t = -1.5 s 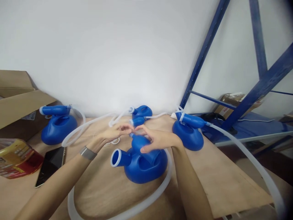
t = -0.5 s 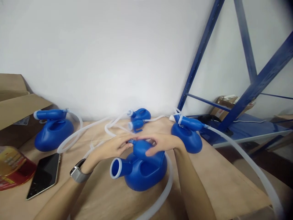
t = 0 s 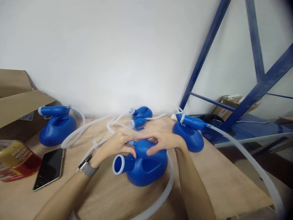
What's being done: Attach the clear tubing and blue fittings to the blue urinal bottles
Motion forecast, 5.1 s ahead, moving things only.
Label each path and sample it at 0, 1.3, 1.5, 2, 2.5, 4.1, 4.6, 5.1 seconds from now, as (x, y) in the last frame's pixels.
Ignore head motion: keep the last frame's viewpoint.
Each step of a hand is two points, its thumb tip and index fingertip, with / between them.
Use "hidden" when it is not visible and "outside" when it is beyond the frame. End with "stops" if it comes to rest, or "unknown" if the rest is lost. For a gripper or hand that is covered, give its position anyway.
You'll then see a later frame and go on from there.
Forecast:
blue urinal bottle: (146, 169) (149, 167) (148, 167) (147, 168) (146, 169) (150, 146) stops
blue funnel fitting with handle: (145, 148) (146, 147) (146, 147) (145, 148) (144, 148) (186, 106) (158, 110) (157, 116)
white plastic ring: (116, 141) (116, 141) (116, 141) (116, 141) (116, 141) (116, 143) (117, 142) (117, 130)
small clear cap: (130, 143) (92, 112) (104, 101) hidden hidden hidden hidden hidden
left hand: (137, 157)/(140, 141) (98, 110)/(97, 107) (109, 101)/(107, 96) (110, 107)/(105, 106) (118, 135)/(118, 128) (116, 145)/(119, 143) (117, 143)/(119, 135) (121, 133)/(120, 126)

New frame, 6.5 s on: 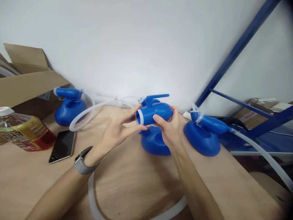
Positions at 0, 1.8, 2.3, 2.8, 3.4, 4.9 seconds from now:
blue urinal bottle: (157, 142) hidden (160, 156) (161, 155) (165, 153) (153, 146)
blue funnel fitting with handle: (156, 113) (138, 127) stops
white plastic ring: (140, 117) (129, 129) stops

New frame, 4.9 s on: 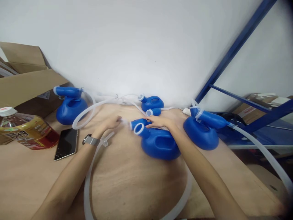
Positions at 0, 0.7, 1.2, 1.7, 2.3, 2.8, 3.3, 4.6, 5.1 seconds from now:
blue funnel fitting with handle: (139, 123) (138, 116) (142, 109) (144, 122) (146, 121) (133, 122) (139, 127) (127, 122) (128, 119)
clear tubing with end cap: (168, 216) (168, 216) (168, 216) (168, 216) (168, 216) (168, 216) (168, 216) (168, 216) outside
white plastic ring: (131, 126) (128, 117) (124, 105) (126, 121) (131, 118) hidden hidden hidden (119, 120)
clear lid with strap: (125, 123) (125, 118) (121, 105) (125, 123) (128, 119) hidden hidden hidden hidden
left hand: (118, 124)/(120, 124) (129, 111)/(133, 114) (132, 109)/(129, 96) (150, 134)/(136, 120) (135, 110)/(140, 101) (132, 114)/(132, 118) (144, 123)/(141, 131) (124, 119)/(120, 113) (119, 140)/(118, 126)
right hand: (147, 127)/(143, 120) (146, 115)/(142, 114) (149, 124)/(157, 95) (141, 133)/(149, 97) (140, 135)/(150, 101) (147, 124)/(142, 108) (147, 126)/(143, 123) (153, 139)/(149, 127) (157, 142)/(152, 129)

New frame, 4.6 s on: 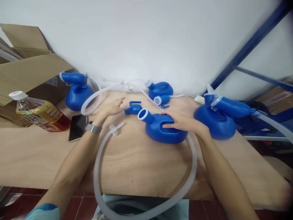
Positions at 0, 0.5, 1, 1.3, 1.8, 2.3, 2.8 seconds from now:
clear tubing with end cap: (144, 216) (151, 209) (158, 186) (161, 184) (161, 189) (152, 180) (151, 178)
left hand: (131, 106)/(126, 100) (126, 126)/(124, 113) (150, 125)/(147, 103) (149, 121)/(149, 106) (151, 117)/(150, 108) (151, 120)/(149, 105) (150, 114)/(149, 116)
right hand: (161, 126)/(157, 114) (165, 129)/(159, 116) (164, 129)/(160, 117) (163, 130)/(160, 120) (165, 124)/(162, 120) (161, 120)/(158, 115) (153, 117)/(152, 117)

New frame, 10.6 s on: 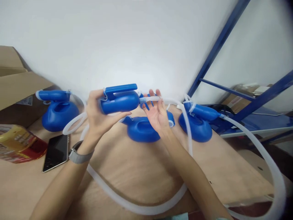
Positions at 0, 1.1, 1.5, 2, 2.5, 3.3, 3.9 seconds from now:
blue urinal bottle: (143, 130) (143, 130) (143, 130) (143, 130) (148, 130) (132, 127) (110, 111)
blue funnel fitting with handle: (120, 102) (122, 109) (123, 107) (96, 107) (140, 120) (120, 106) (106, 93)
clear tubing with end cap: (149, 210) (150, 200) (150, 203) (148, 209) (124, 196) (128, 143) (125, 129)
white plastic ring: hidden hidden hidden (79, 105) (97, 108) (111, 111) (97, 93)
left hand: (128, 111)/(106, 91) (130, 120)/(113, 99) (128, 116)/(115, 100) (99, 114)/(89, 86) (141, 131)/(144, 133) (135, 127)/(135, 116) (115, 115)/(107, 105)
right hand: (160, 97)/(155, 91) (140, 111)/(139, 115) (139, 110)/(138, 112) (163, 105)/(169, 91) (151, 128)/(150, 118) (154, 130)/(150, 125) (163, 125)/(166, 117)

